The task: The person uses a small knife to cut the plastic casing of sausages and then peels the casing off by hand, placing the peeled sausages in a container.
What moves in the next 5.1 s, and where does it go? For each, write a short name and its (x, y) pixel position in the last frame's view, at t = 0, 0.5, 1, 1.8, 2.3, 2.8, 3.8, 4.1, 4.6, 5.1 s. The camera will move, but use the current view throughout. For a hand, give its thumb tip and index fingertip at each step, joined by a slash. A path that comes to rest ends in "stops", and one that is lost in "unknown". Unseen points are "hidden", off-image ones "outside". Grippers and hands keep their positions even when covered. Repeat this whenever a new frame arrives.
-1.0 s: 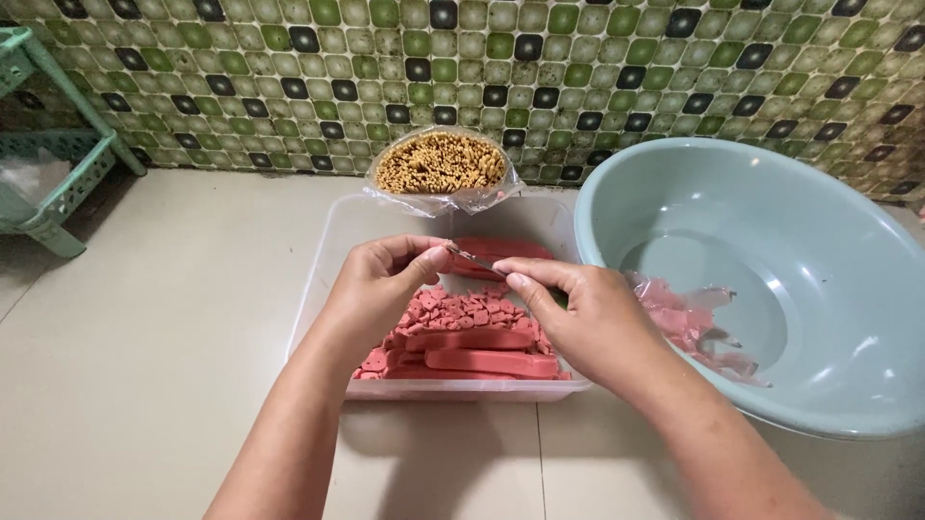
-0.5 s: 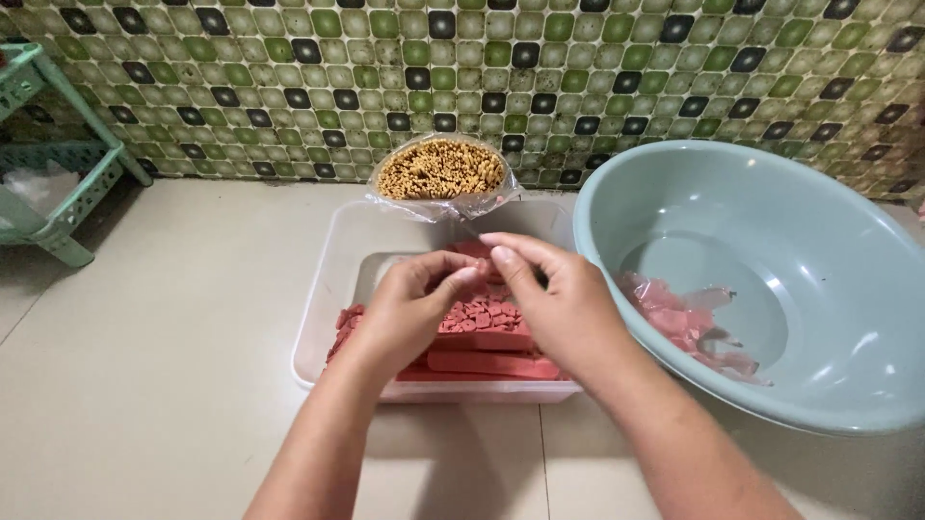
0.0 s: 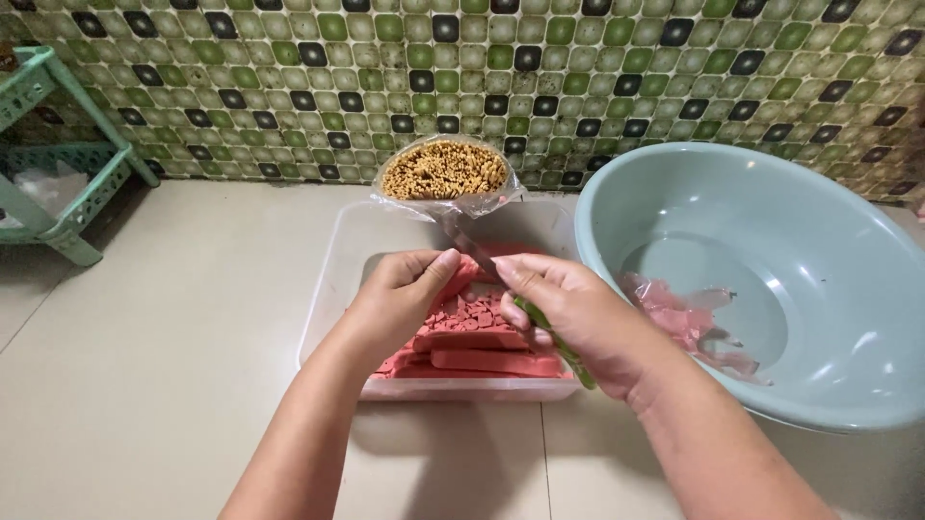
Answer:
small knife with green handle: (520, 299) (522, 296) (503, 272) (523, 278) (538, 268) (582, 242) (611, 220) (553, 252) (548, 258) (525, 244)
red sausage: (462, 274) (469, 271) (467, 278) (479, 276) (482, 260) (502, 236) (572, 212) (497, 251) (497, 266) (455, 233)
left hand: (452, 255)/(472, 275) (470, 250)/(492, 252) (472, 252)/(475, 241) (463, 258)/(466, 261) (451, 270)/(452, 270) (412, 290)/(425, 296) (409, 295)/(386, 301) (518, 230)/(504, 186) (514, 248)/(525, 240) (470, 226)/(469, 211)
right hand: (503, 265)/(473, 276) (504, 259)/(477, 263) (499, 249)/(478, 233) (519, 243)/(504, 229) (533, 228)/(524, 215) (577, 207)/(573, 181) (598, 181)/(567, 173) (540, 220)/(511, 202) (538, 226)/(509, 211) (532, 247)/(522, 256)

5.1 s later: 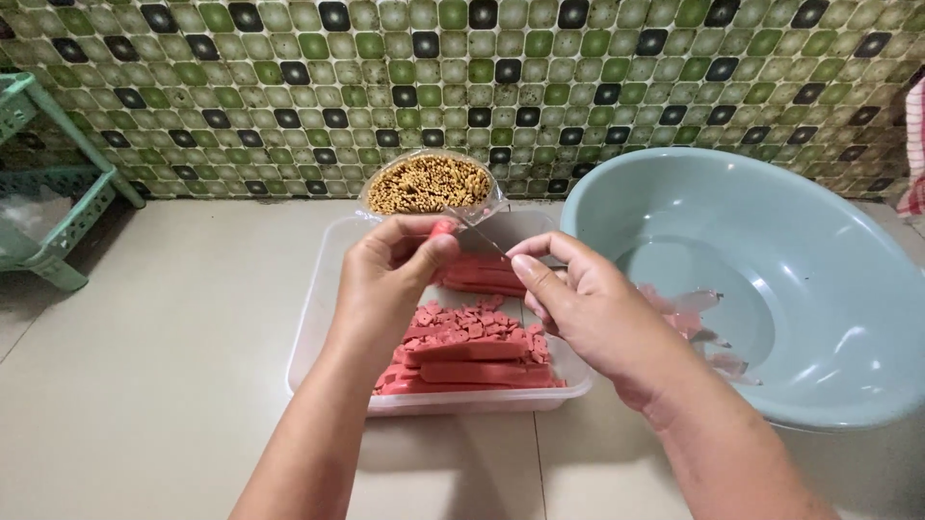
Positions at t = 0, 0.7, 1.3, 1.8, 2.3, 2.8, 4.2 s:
small knife with green handle: (509, 257) (509, 271) (513, 268) (547, 260) (544, 263) (544, 257) (623, 254)
red sausage: (439, 248) (424, 257) (469, 286) (474, 317) (472, 321) (470, 315) (391, 248)
left hand: (454, 241)/(452, 226) (449, 251)/(440, 228) (516, 286)/(503, 257) (512, 302)/(481, 226) (496, 299)/(477, 240) (490, 282)/(492, 254) (318, 234)/(330, 229)
right hand: (516, 260)/(506, 269) (510, 269)/(506, 283) (510, 246)/(490, 263) (491, 253)/(497, 265) (481, 259)/(488, 272) (485, 259)/(492, 259) (590, 248)/(587, 248)

